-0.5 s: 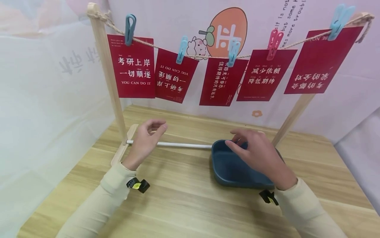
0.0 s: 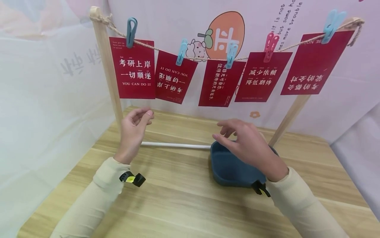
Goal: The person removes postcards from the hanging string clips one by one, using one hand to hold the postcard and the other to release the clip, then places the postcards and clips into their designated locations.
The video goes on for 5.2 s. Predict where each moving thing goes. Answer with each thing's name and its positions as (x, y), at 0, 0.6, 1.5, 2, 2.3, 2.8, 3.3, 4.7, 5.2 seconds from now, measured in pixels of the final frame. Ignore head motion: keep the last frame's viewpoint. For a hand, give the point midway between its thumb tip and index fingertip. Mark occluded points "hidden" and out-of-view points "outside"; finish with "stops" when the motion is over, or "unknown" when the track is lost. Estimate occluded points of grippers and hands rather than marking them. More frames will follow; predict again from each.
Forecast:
left hand: (154, 111) (144, 98) (139, 93) (137, 91) stops
right hand: (219, 132) (202, 113) (174, 81) (160, 64) (151, 53) (142, 30) (139, 25) (136, 18) (136, 15)

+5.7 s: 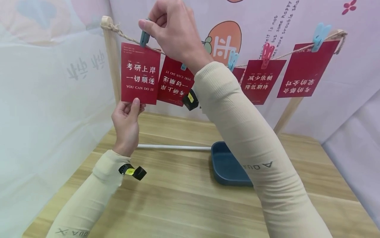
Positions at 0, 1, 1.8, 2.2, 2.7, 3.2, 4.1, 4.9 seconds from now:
red postcard with white text: (140, 74) (141, 79) (140, 87) (140, 92) (139, 99) (139, 108) (141, 118) (143, 122)
dark teal clothespin: (145, 36) (149, 49) (162, 69) (169, 81) (180, 95) (193, 107) (211, 125) (222, 136)
left hand: (142, 97) (141, 100) (142, 108) (142, 112) (141, 120) (140, 129) (141, 138) (138, 140)
right hand: (148, 25) (151, 42) (165, 62) (173, 75) (184, 89) (196, 102) (214, 122) (224, 132)

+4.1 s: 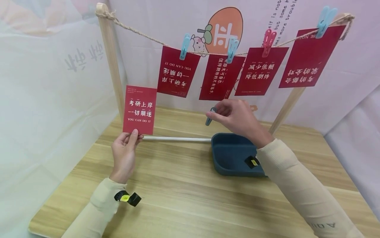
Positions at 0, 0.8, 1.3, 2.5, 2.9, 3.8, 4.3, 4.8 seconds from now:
red postcard with white text: (140, 110) (142, 114) (146, 119) (153, 136) (156, 142) (157, 152) (154, 154) (151, 153)
dark teal clothespin: (210, 117) (222, 128) (224, 131) (227, 138) (225, 142) (223, 148) (222, 150) (221, 152)
left hand: (141, 130) (138, 132) (137, 132) (140, 141) (142, 145) (145, 152) (142, 153) (139, 150)
right hand: (214, 113) (224, 124) (226, 129) (229, 136) (227, 139) (224, 145) (223, 148) (222, 148)

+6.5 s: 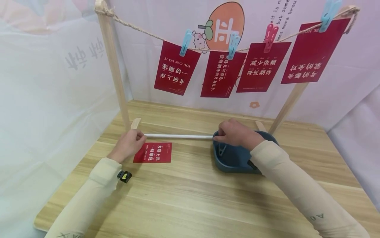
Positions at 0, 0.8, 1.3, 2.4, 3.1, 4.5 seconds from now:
light blue clothespin: (186, 43) (186, 43) (186, 43) (186, 43) (186, 43) (185, 51)
left hand: (149, 138) (155, 127) (158, 119) (161, 96) (161, 87) (160, 92)
right hand: (221, 141) (218, 124) (215, 116) (203, 70) (199, 42) (191, 42)

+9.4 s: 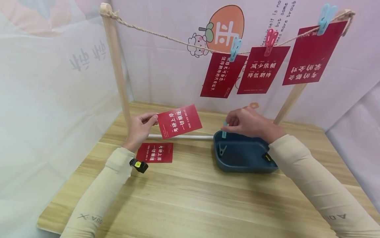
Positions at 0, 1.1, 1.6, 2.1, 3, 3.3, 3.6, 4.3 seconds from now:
red postcard with white text: (179, 122) (189, 142) (192, 148) (193, 151) stops
light blue clothespin: (225, 131) (231, 143) (234, 146) (234, 148) (231, 149) stops
left hand: (161, 115) (175, 131) (179, 137) (180, 140) (180, 138) (181, 136) (182, 134) (186, 128)
right hand: (228, 128) (232, 141) (235, 142) (236, 144) (237, 147) (236, 144) (234, 142) (233, 136)

